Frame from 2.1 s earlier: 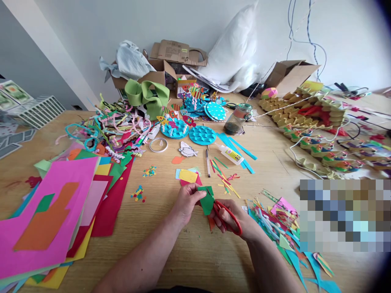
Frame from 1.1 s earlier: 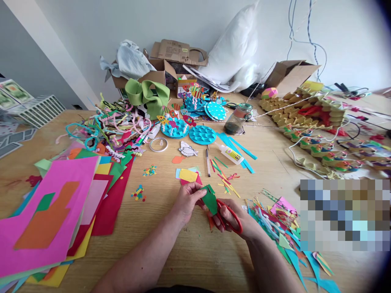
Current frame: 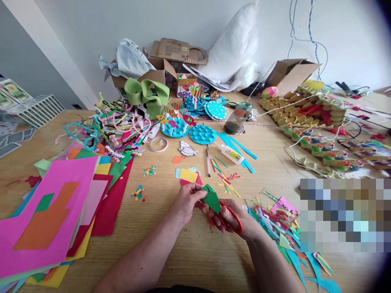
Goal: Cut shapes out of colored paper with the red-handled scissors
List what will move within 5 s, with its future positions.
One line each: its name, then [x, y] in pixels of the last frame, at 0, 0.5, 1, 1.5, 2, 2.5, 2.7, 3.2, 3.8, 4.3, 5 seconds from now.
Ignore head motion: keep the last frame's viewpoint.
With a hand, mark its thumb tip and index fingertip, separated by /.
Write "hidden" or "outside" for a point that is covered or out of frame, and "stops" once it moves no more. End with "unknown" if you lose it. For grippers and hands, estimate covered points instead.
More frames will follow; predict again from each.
right hand: [221, 208]/[212, 218] [221, 209]/[213, 218] [220, 208]/[214, 218] [220, 208]/[214, 218] [220, 210]/[211, 217] [215, 226]/[208, 215] [212, 225]/[207, 215] stops

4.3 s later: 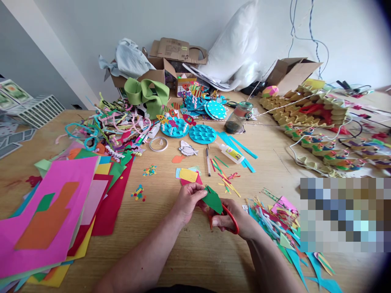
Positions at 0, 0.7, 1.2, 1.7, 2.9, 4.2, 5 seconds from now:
small green paper piece: [213, 200] [212, 201] [211, 203] [211, 205] [209, 206] [201, 195] [200, 189]
right hand: [211, 225]/[208, 215] [210, 224]/[208, 216] [210, 223]/[213, 217] [210, 225]/[212, 218] [208, 220]/[214, 218] [210, 216]/[212, 216] [209, 215]/[215, 216]

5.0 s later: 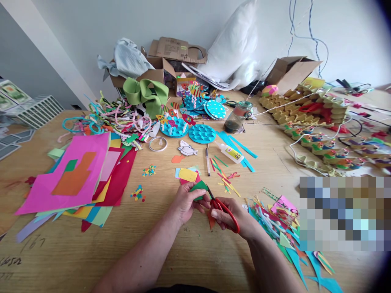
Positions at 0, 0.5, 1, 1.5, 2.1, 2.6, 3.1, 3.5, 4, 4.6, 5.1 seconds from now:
right hand: [209, 215]/[215, 216] [210, 211]/[218, 216] [207, 212]/[216, 216] [207, 213]/[213, 216] [217, 213]/[212, 217] [218, 213]/[211, 217] [216, 211]/[212, 218] [214, 208]/[213, 218] [215, 209]/[212, 217] [218, 211]/[216, 219] [219, 212]/[217, 220]

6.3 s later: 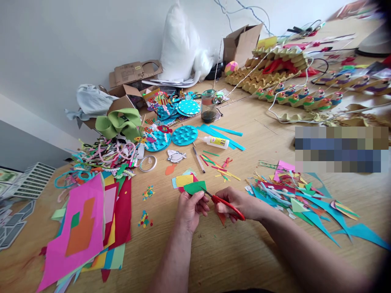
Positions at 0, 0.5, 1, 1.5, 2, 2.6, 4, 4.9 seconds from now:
small green paper piece: [195, 187] [196, 188] [196, 188] [196, 189] [197, 189] [197, 189] [204, 197] [205, 200]
right hand: [215, 209]/[224, 215] [215, 209]/[224, 215] [215, 209]/[224, 215] [215, 208]/[223, 215] [216, 210]/[222, 216] [215, 208]/[223, 215] [217, 203]/[216, 214] [219, 205]/[216, 215]

